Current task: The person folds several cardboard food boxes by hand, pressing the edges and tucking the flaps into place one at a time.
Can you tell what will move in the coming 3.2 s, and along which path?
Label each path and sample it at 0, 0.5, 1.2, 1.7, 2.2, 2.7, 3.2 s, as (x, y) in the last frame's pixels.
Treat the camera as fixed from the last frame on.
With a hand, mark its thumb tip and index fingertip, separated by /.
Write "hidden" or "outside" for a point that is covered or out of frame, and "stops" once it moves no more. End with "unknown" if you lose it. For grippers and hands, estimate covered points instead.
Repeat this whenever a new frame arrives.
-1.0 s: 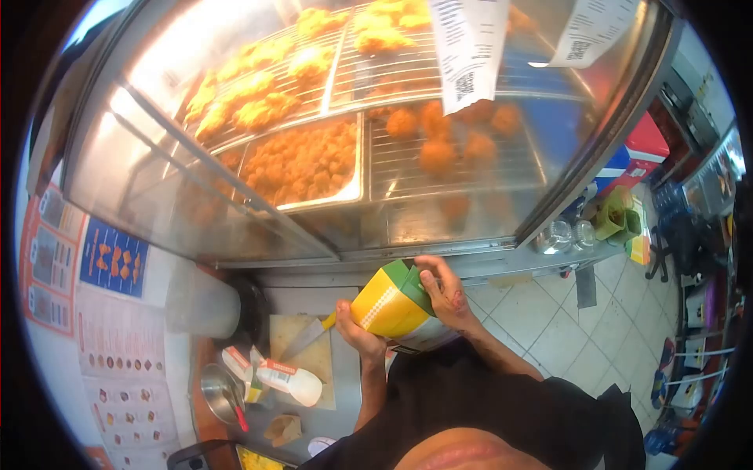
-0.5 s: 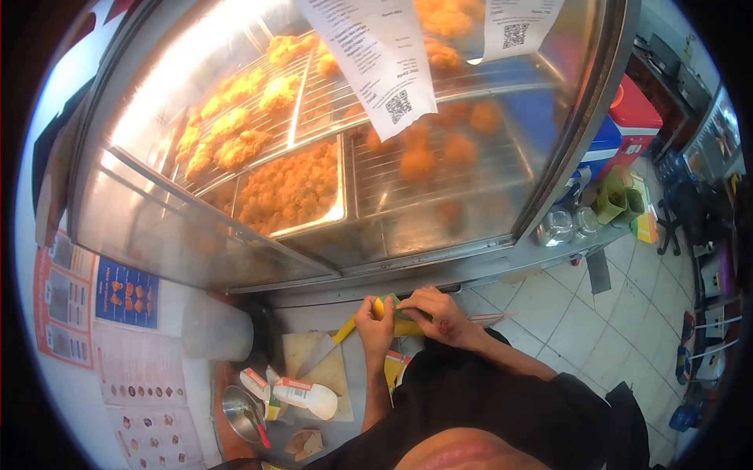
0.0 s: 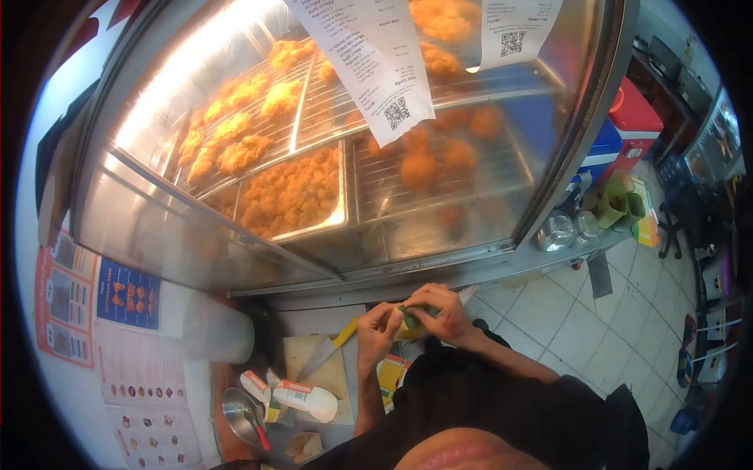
yellow, white and green cardboard food box: (408, 323) (360, 348) (318, 362) (300, 350) (300, 353) (312, 334) (348, 335)
left hand: (399, 311)/(402, 306) (352, 347)/(348, 347) (315, 363)/(324, 352) (343, 339)/(336, 333) (341, 340)/(323, 333) (350, 338)/(338, 330) (366, 363)/(366, 355)
right hand: (414, 310)/(410, 303) (370, 343)/(378, 342) (358, 361)/(356, 353) (359, 334)/(356, 326) (356, 335)/(355, 330) (358, 338)/(368, 328) (363, 306)/(358, 301)

